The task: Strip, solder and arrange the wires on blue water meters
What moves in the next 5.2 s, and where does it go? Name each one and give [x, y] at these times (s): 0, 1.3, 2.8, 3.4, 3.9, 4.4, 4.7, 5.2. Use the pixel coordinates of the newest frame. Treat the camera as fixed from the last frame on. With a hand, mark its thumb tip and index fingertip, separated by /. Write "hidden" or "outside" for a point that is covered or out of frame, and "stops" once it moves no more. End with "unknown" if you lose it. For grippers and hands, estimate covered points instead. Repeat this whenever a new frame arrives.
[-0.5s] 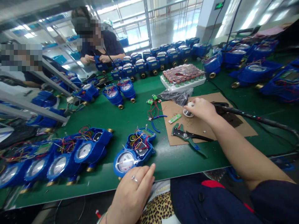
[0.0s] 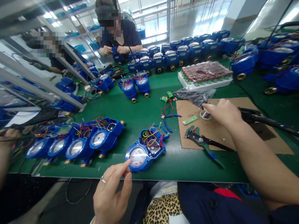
open blue water meter with coloured wires: [146, 150] [150, 148] [151, 148] [150, 147] [151, 147] [151, 148] [152, 146] [150, 150]
small black heat-shrink sleeve: hidden hidden hidden hidden hidden hidden [159, 121] [139, 131]
left hand: [128, 174]/[131, 162] [147, 147]/[149, 143] [144, 143]/[146, 137] [144, 145]/[146, 139] [143, 144]/[145, 139] [143, 145]/[147, 139] [142, 145]/[146, 137] [141, 145]/[144, 140]
right hand: [206, 103]/[221, 100] [180, 123]/[178, 124] [194, 109]/[190, 109] [213, 93]/[211, 95] [205, 100]/[208, 99] [211, 92]/[215, 96] [164, 119]/[162, 120] [140, 130]/[139, 130]

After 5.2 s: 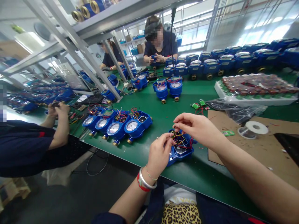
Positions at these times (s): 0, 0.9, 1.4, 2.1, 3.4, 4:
left hand: [172, 139]/[175, 136] [171, 139]/[175, 137] [171, 140]/[166, 127] [174, 138]/[176, 135] [173, 141]/[176, 141] [174, 140]/[176, 140]
right hand: [176, 125]/[175, 125] [175, 128]/[172, 126] [172, 136]/[166, 122] [174, 134]/[170, 129] [177, 154]/[174, 146] [174, 143]/[174, 146]

